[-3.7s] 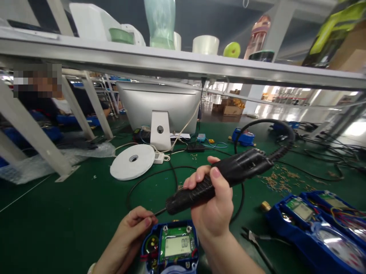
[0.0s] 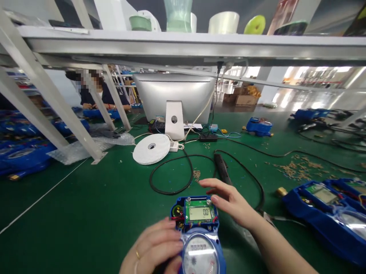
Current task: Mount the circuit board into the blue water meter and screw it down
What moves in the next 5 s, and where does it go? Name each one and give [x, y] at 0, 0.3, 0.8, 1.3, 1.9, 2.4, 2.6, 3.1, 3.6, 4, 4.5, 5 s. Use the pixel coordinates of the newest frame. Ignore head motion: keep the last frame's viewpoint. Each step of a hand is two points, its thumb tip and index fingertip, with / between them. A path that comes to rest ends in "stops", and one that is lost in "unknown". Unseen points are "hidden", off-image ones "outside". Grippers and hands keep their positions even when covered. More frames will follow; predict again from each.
left hand: [174, 254]/[179, 245] [167, 226]/[173, 216] [173, 226]/[178, 226] [173, 213]/[178, 208] [172, 224]/[183, 220] [181, 223]/[178, 229] [181, 219]/[180, 222] [178, 221]/[182, 230] [179, 225]/[182, 233] [178, 231]/[179, 235] [176, 226]/[184, 231] [179, 229]/[179, 233]
right hand: [211, 198]/[202, 186] [221, 219]/[201, 193] [216, 217]/[200, 194] stops

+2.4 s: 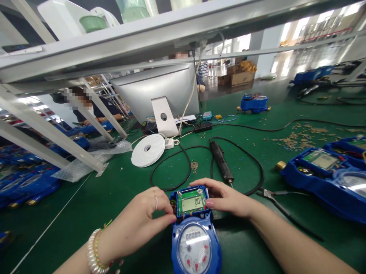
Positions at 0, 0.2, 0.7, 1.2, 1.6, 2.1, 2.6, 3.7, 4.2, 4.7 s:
blue water meter with LCD circuit board: [193, 228] [194, 227] [194, 228] [194, 228] [194, 228] [195, 228] [194, 227] [195, 227] [194, 226] [192, 217]
left hand: [174, 216]/[173, 222] [175, 213]/[174, 216] [170, 215]/[177, 222] [172, 218]/[176, 225] [172, 224]/[175, 227] [169, 220]/[177, 223] [173, 222]/[175, 225] [174, 225]/[175, 225] [173, 226]/[178, 219] [183, 211]/[178, 185]

